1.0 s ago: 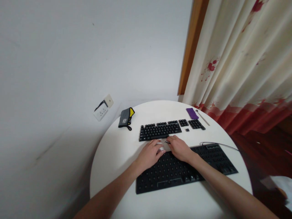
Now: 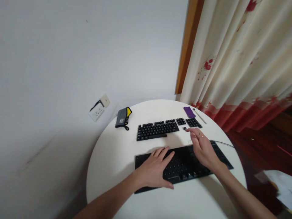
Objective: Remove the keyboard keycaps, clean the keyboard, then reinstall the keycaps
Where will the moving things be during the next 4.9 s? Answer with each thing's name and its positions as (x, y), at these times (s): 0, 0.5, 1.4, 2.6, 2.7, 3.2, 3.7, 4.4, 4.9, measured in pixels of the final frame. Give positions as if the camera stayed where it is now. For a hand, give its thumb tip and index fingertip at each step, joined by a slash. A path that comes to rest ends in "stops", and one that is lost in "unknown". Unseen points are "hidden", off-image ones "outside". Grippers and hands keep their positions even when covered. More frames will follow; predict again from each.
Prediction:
wire keycap puller: (194, 139) (186, 164) (178, 174) (175, 151) (175, 152) (175, 152) (175, 154) (175, 133) (173, 131)
black keycap: (184, 177) (184, 177) (174, 178) (168, 151) (169, 152) (170, 152) (168, 151) (173, 136) (171, 135)
left hand: (173, 189)/(175, 153) (161, 185)/(169, 152) (165, 186)/(176, 161) (168, 154)/(170, 149) (168, 154)/(171, 150) (169, 154)/(171, 151) (167, 153)/(167, 149) (160, 145)/(163, 149) (159, 145)/(162, 149)
right hand: (191, 133)/(185, 131) (185, 157)/(185, 162) (174, 172)/(172, 175) (173, 146)/(168, 147) (173, 147)/(168, 148) (175, 146)/(171, 149) (174, 154)/(166, 149) (174, 138)/(174, 137) (173, 137)/(174, 137)

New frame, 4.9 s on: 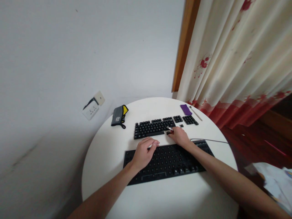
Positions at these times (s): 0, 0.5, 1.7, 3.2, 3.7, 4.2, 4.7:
wire keycap puller: (170, 128) (169, 128) (168, 129) (186, 168) (180, 169) (183, 166) (174, 145)
black keycap: (176, 172) (176, 172) (176, 172) (176, 172) (177, 172) (177, 171) (168, 147)
left hand: (157, 142)/(159, 146) (157, 142)/(160, 147) (162, 146)/(163, 144) (162, 149)/(163, 145) (162, 149)/(162, 145) (162, 150)/(162, 145) (168, 153)/(167, 145)
right hand: (170, 135)/(172, 135) (169, 133)/(170, 134) (170, 134)/(170, 135) (184, 160)/(183, 169) (176, 165)/(176, 170) (181, 161)/(181, 170) (174, 139)/(170, 144)

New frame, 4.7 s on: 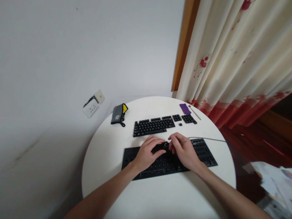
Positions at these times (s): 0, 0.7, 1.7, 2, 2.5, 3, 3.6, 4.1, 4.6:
wire keycap puller: (172, 142) (169, 143) (168, 145) (174, 137) (170, 128) (170, 126) (174, 127) (188, 154) (188, 164)
black keycap: (166, 144) (163, 144) (164, 145) (169, 136) (168, 130) stops
left hand: (166, 150)/(165, 143) (161, 146)/(164, 143) (163, 147)/(163, 144) (159, 141)/(161, 142) (158, 141)/(160, 145) (158, 141)/(160, 146) (158, 141)/(160, 146) (159, 142)/(161, 147) (160, 143)/(162, 148)
right hand: (171, 137)/(168, 141) (168, 138)/(164, 142) (163, 147)/(162, 146) (170, 138)/(169, 137) (171, 132)/(173, 133) (170, 131)/(172, 131) (172, 128)/(173, 130) (190, 144)/(188, 153) (185, 156)/(185, 167)

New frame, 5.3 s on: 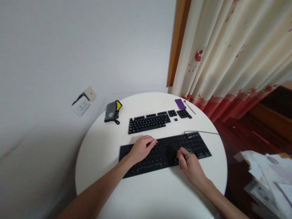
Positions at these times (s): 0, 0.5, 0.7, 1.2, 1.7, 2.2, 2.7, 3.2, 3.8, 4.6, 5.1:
wire keycap puller: (182, 157) (182, 154) (171, 144) (162, 139) (165, 140) (162, 141) (170, 126) (170, 122) (170, 121) (179, 115) (189, 153)
black keycap: (176, 160) (176, 156) (165, 146) (156, 139) (158, 141) (156, 139) (166, 128) (167, 125) stops
left hand: (156, 140)/(157, 146) (158, 142)/(160, 144) (162, 149)/(163, 143) (156, 142)/(156, 139) (158, 144)/(160, 141) (156, 141)/(157, 138) (151, 136)/(154, 136) (153, 138)/(154, 143) (154, 138)/(155, 144) (154, 139)/(155, 144) (156, 140)/(157, 146)
right hand: (178, 152)/(179, 160) (183, 145)/(182, 154) (171, 140)/(171, 147) (160, 136)/(155, 139) (163, 136)/(159, 141) (161, 141)/(156, 139) (168, 130)/(167, 129) (170, 127)/(171, 126) (169, 126)/(170, 126) (176, 115)/(174, 120) (190, 144)/(190, 151)

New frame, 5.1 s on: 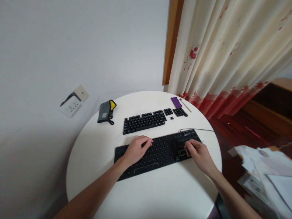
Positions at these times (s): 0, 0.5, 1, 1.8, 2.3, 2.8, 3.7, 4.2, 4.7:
wire keycap puller: (185, 151) (185, 154) (185, 154) (159, 136) (161, 139) (158, 140) (169, 119) stops
black keycap: (177, 159) (177, 159) (178, 158) (153, 139) (155, 142) (153, 139) (167, 123) stops
left hand: (152, 140)/(153, 146) (153, 141)/(154, 147) (153, 141)/(154, 147) (154, 144)/(154, 137) (154, 144)/(156, 141) (152, 143)/(152, 138) (149, 139)/(153, 143) stops
right hand: (185, 142)/(185, 150) (180, 150)/(182, 159) (180, 149)/(181, 158) (157, 131)/(157, 140) (158, 134)/(156, 141) (160, 140)/(152, 138) (170, 125)/(170, 124) (169, 124)/(170, 124) (169, 122)/(170, 123)

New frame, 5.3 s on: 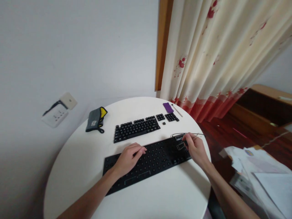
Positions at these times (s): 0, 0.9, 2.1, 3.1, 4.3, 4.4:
wire keycap puller: (183, 144) (181, 157) (151, 144) (161, 143) (167, 124) (167, 124)
black keycap: (179, 160) (178, 160) (144, 148) (152, 142) (164, 128) (163, 127)
left hand: (144, 149)/(146, 154) (145, 150)/(147, 153) (147, 154)/(146, 144) (145, 149)/(146, 145) (142, 148)/(145, 151) (142, 147)/(145, 152)
right hand: (185, 135)/(182, 142) (176, 154)/(177, 161) (150, 141)/(150, 148) (154, 141)/(148, 142) (165, 129)/(166, 128) (165, 129)/(166, 128)

